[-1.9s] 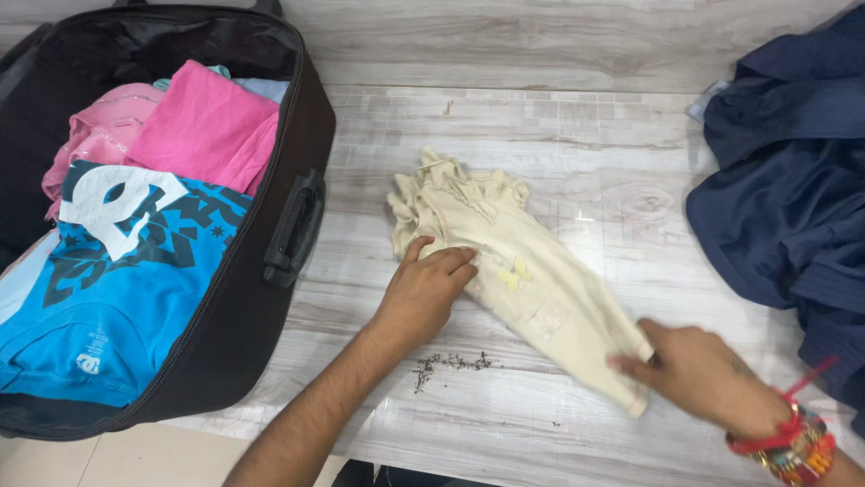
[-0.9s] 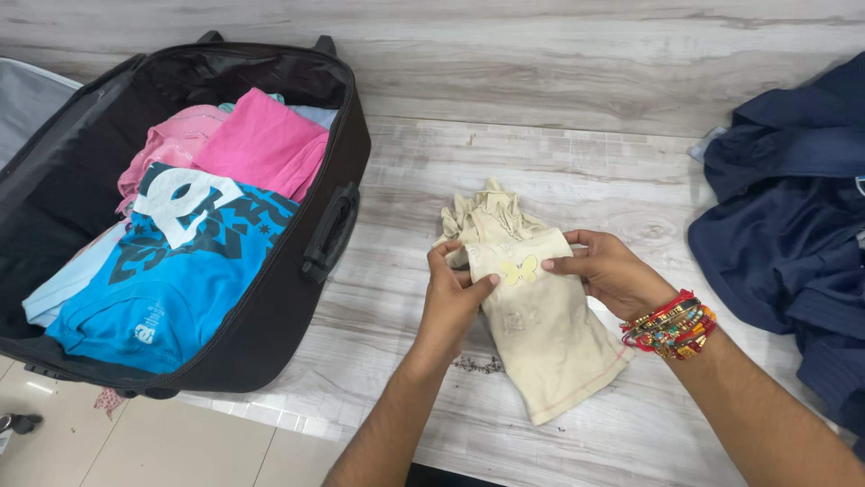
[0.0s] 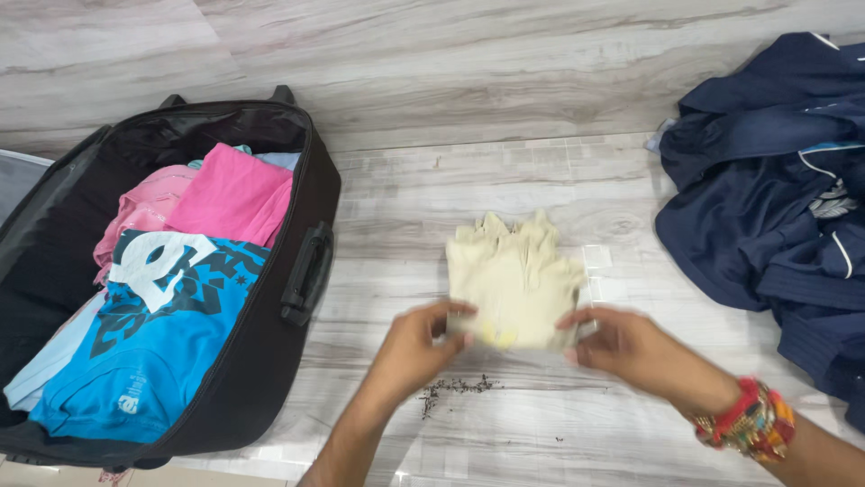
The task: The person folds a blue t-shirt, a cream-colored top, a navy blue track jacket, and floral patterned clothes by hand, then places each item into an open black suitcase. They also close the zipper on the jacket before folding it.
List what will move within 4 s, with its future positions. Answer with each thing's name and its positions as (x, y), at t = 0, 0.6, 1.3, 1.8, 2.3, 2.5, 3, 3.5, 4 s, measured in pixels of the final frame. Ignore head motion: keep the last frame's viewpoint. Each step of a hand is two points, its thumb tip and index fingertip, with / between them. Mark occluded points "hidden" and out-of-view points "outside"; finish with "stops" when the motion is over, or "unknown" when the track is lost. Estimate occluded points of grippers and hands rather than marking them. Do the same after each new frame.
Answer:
cream top: (516, 284) (481, 310) (405, 306) (23, 262) (77, 327) (57, 323) (112, 292) stops
navy blue track jacket: (781, 189) (781, 189) (781, 189) (781, 189) (781, 189) (781, 189) (781, 189) (781, 189) outside
left hand: (470, 342)/(470, 314) (450, 347)/(410, 345) (314, 352)/(278, 288) outside (104, 378)/(37, 347) (85, 380)/(36, 365) (348, 371)/(300, 309) (685, 347)/(689, 304) (721, 290)/(729, 271)
right hand: (566, 359)/(558, 334) (473, 284)/(484, 226) (398, 288)/(401, 262) outside (116, 325)/(90, 302) (87, 329)/(70, 299) (309, 321)/(277, 279) (781, 313)/(837, 262) (790, 259)/(793, 235)

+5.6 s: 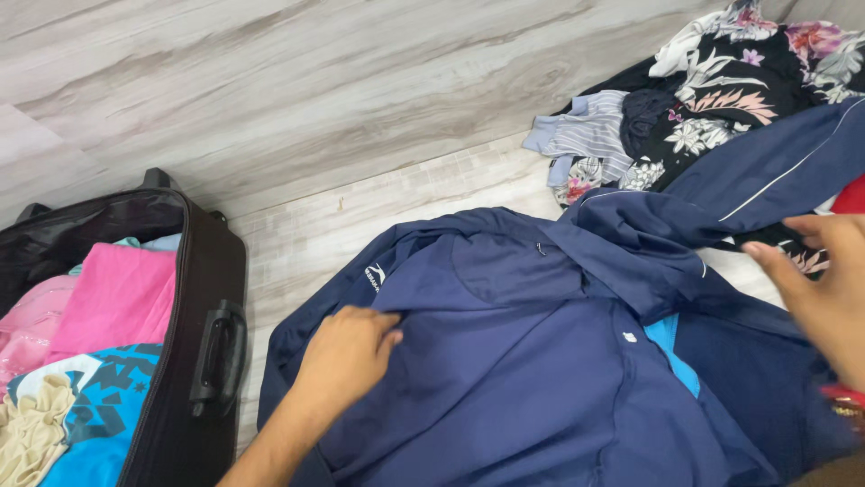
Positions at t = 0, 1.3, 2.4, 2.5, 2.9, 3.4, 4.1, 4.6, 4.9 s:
navy blue track jacket: (541, 358) (528, 368) (477, 190) (471, 214) (525, 277) (546, 284) (544, 307) (485, 324) (493, 362)
left hand: (398, 338)/(398, 312) (451, 258)/(448, 232) (216, 34)/outside (243, 77)/(221, 37) (477, 288)/(451, 277) (457, 371)/(437, 333) (379, 399)/(371, 369) (493, 479)/(491, 432) outside
right hand: (751, 249)/(789, 231) (632, 194)/(644, 174) unknown

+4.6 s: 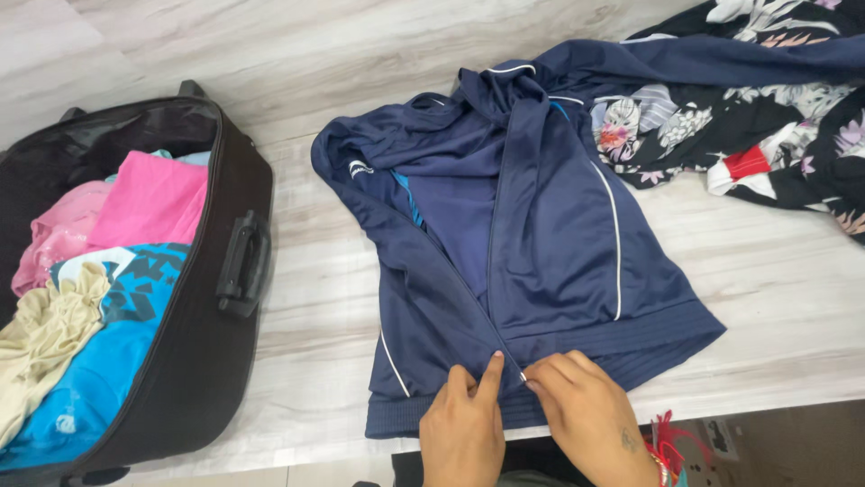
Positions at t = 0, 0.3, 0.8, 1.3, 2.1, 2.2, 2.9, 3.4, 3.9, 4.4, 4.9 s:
navy blue track jacket: (503, 250) (507, 285) (543, 356) (549, 354) (543, 348) (542, 353) (539, 346) (532, 337) (540, 342) (543, 345) (550, 357)
left hand: (493, 395)/(497, 353) (462, 434)/(466, 406) (535, 478)/(545, 462) (592, 461)/(579, 420) outside/(579, 484) outside outside (497, 463)/(521, 442) (514, 417)/(535, 403) (526, 392)/(548, 383) (547, 461)/(556, 464)
right hand: (529, 381)/(524, 370) (550, 415)/(550, 371) (568, 413)/(571, 411) (609, 469)/(604, 460) (613, 462)/(589, 461) (606, 466)/(582, 468) (572, 470)/(563, 472) (586, 468)/(577, 466) (600, 476)/(581, 463) (634, 469)/(614, 454) (581, 462)/(571, 455)

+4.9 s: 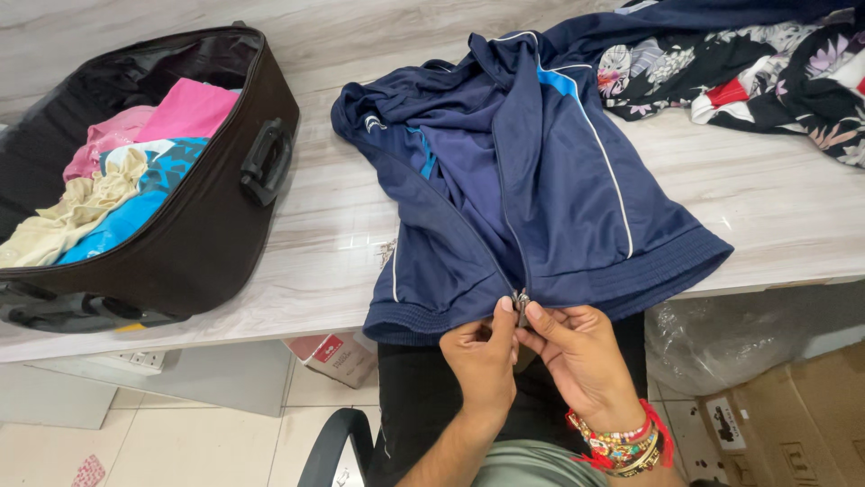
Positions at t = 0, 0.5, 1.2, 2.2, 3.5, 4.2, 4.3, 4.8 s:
navy blue track jacket: (511, 196) (506, 198) (506, 196) (491, 200) (456, 213) (480, 172) (482, 175) (488, 140)
left hand: (504, 302)/(513, 308) (503, 303)/(515, 317) (505, 313)/(509, 319) (488, 315)/(497, 340) (462, 337)/(469, 329) (486, 204)/(449, 218) (462, 192)/(441, 202) (461, 201)/(445, 217)
right hand: (537, 308)/(528, 304) (532, 310)/(523, 307) (531, 314)/(529, 307) (514, 370)/(522, 325) (467, 281)/(468, 283) (425, 146)/(430, 148) (429, 144)/(432, 146) (423, 25)/(429, 24)

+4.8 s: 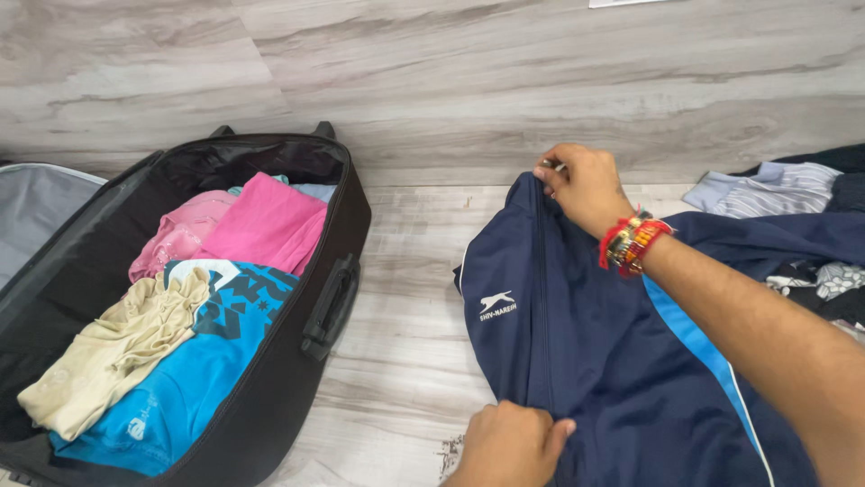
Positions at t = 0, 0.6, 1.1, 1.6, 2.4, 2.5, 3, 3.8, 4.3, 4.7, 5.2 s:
navy blue track jacket: (608, 345) (612, 355) (660, 344) (767, 402) (832, 448) (836, 442) (787, 402) (696, 325) (633, 376) (577, 360) (513, 356)
left hand: (562, 416)/(538, 429) (520, 263)/(514, 260) (515, 250)/(507, 227) (611, 347)/(655, 253) (695, 374)/(712, 341) (661, 315)/(673, 305) (558, 210)/(575, 184) (466, 66)/(477, 57) (562, 259)/(553, 223) (595, 349)/(570, 286) (542, 408)/(539, 356)
right hand: (541, 169)/(549, 165) (583, 271)/(584, 217) (733, 239)/(777, 232) outside outside outside outside (563, 463)/(549, 434) (604, 366)/(610, 336) (697, 330)/(736, 323) (549, 448)/(570, 403)

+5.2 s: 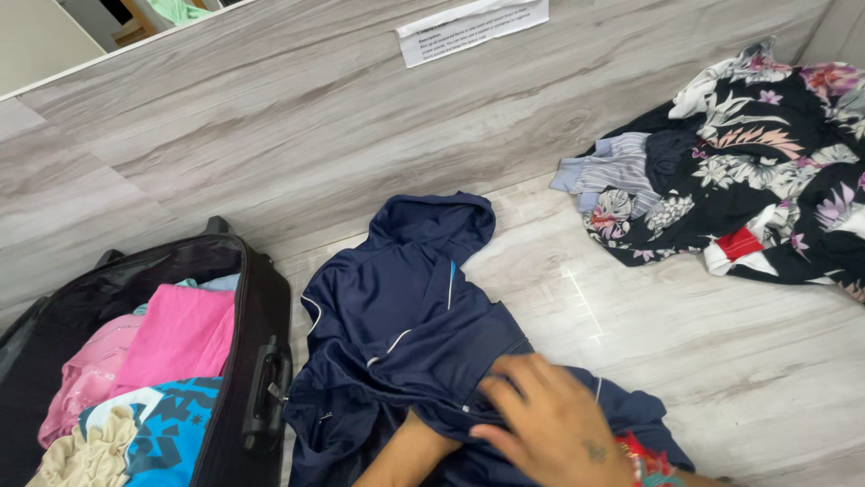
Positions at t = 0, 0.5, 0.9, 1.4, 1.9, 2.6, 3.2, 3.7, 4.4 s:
navy blue track jacket: (439, 365) (449, 382) (553, 348) (530, 332) (488, 290) (520, 337) (591, 438) (544, 399) (540, 319)
left hand: (490, 401)/(475, 354) (433, 380)/(434, 361) (593, 288)/(575, 241) (452, 381)/(398, 325) (413, 260)/(362, 227) (413, 476)/(384, 428) (531, 429)/(504, 372) (398, 354)/(365, 323) (457, 294)/(408, 259)
right hand: (486, 436)/(490, 389) (578, 462)/(554, 419) (796, 364)/(837, 338) (577, 360)/(567, 301) (527, 274)/(542, 240) (662, 374)/(658, 329) (699, 415)/(688, 358) (638, 250)/(639, 231) (607, 171)/(633, 145)

